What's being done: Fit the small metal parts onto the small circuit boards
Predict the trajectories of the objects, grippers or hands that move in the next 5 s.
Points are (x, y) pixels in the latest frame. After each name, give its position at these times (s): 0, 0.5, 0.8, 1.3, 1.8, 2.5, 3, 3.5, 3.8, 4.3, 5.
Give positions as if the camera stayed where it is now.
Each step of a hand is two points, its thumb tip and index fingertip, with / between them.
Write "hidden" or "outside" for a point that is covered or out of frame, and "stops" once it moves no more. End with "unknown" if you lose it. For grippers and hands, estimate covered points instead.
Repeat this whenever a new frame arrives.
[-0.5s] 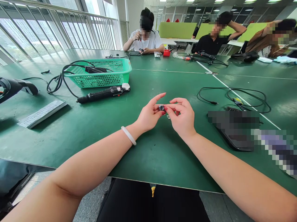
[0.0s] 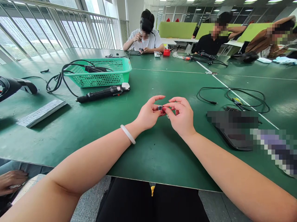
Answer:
small blue circuit board: (160, 107) (150, 106) (153, 108) (153, 109) (156, 110) (155, 108) (156, 109) (157, 112) (159, 114) (161, 118) (161, 117)
left hand: (165, 110)/(165, 98) (153, 108)/(154, 103) (154, 110)/(156, 105) (154, 110)/(157, 105) (161, 112)/(161, 108) (155, 111)/(157, 105) (157, 111)/(159, 106) (157, 113)/(160, 108) (159, 115)/(163, 112) (162, 116)/(167, 116) (163, 115)/(166, 115)
right hand: (165, 108)/(163, 107) (163, 113)/(160, 111) (163, 113)/(158, 113) (163, 109)/(161, 112) (162, 108)/(158, 111) (165, 112)/(164, 115) (166, 108)/(163, 110) (164, 109)/(161, 112) (166, 111)/(161, 115) (166, 112)/(161, 119) (165, 113)/(161, 118)

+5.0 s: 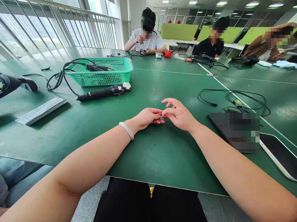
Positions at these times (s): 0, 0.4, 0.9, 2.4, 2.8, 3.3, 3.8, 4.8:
small blue circuit board: (162, 118) (161, 117) (160, 113) (159, 110) (160, 110) (160, 110) (161, 112) (161, 113)
small silver metal bracket: hidden hidden (170, 117) (163, 111) (163, 111) (168, 114) stops
left hand: (164, 116)/(167, 116) (162, 116)/(167, 117) (158, 112)/(161, 110) (160, 112)/(159, 108) (163, 114)/(161, 110) (162, 114)/(160, 109) (162, 115)/(161, 110) (163, 118)/(162, 111)
right hand: (167, 114)/(162, 118) (166, 114)/(163, 119) (171, 112)/(168, 113) (165, 112)/(163, 114) (165, 112)/(164, 114) (171, 114)/(170, 113) (174, 111)/(170, 113) (173, 111)/(171, 114)

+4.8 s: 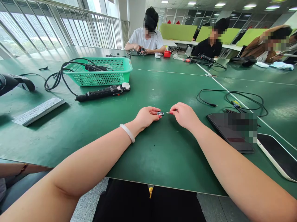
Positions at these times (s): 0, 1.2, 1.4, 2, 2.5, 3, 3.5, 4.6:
small blue circuit board: (161, 113) (161, 114) (161, 113) (159, 112) (160, 111) (160, 110) (161, 112) (86, 122)
left hand: (162, 118)/(162, 112) (163, 118)/(162, 112) (162, 118)/(162, 112) (160, 117)/(159, 110) (160, 116)/(160, 109) (161, 115)/(160, 109) (161, 111)/(164, 110) (88, 122)/(86, 117)
right hand: (172, 111)/(171, 115) (164, 116)/(162, 113) (163, 116)/(162, 115) (161, 114)/(160, 113) (163, 114)/(160, 112) (162, 114)/(160, 112) (160, 115)/(160, 114) (161, 113)/(162, 111)

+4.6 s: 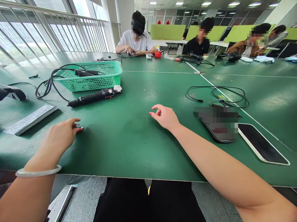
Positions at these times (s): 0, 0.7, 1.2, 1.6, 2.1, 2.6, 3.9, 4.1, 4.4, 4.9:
small blue circuit board: (79, 127) (80, 125) hidden hidden hidden (147, 110) (151, 112) stops
right hand: (151, 114)/(152, 111) (151, 113)/(152, 111) (153, 113)/(152, 111) (157, 110)/(155, 110) (157, 113)/(155, 112) (155, 109)/(154, 110) stops

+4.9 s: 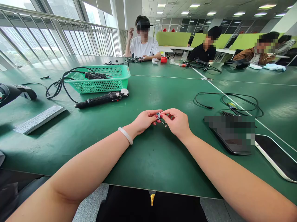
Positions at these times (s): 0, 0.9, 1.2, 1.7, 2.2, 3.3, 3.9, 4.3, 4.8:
small blue circuit board: (159, 115) (159, 114) (159, 115) (158, 113) (159, 114) (160, 114) (159, 115) (159, 114) (149, 109)
left hand: (159, 117)/(164, 112) (160, 120)/(163, 110) (161, 121)/(163, 110) (159, 117)/(161, 109) (160, 118)/(163, 109) (159, 118)/(162, 109) (158, 119)/(163, 110) (159, 117)/(163, 111) (151, 112)/(152, 107)

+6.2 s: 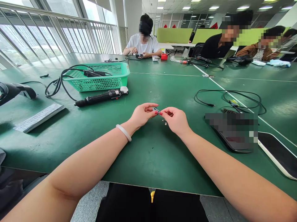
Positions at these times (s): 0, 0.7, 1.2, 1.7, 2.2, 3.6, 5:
small blue circuit board: (156, 110) (157, 110) (157, 110) (149, 106) (151, 109) (163, 123) (147, 108)
left hand: (159, 113)/(158, 107) (160, 114)/(157, 109) (162, 113)/(159, 109) (151, 108)/(150, 104) (152, 110)/(153, 106) (166, 121)/(164, 120) (147, 108)/(148, 106)
right hand: (161, 112)/(161, 115) (162, 111)/(162, 115) (161, 111)/(166, 113) (162, 114)/(159, 114) (167, 123)/(164, 124) (164, 116)/(161, 120) (153, 120)/(152, 120)

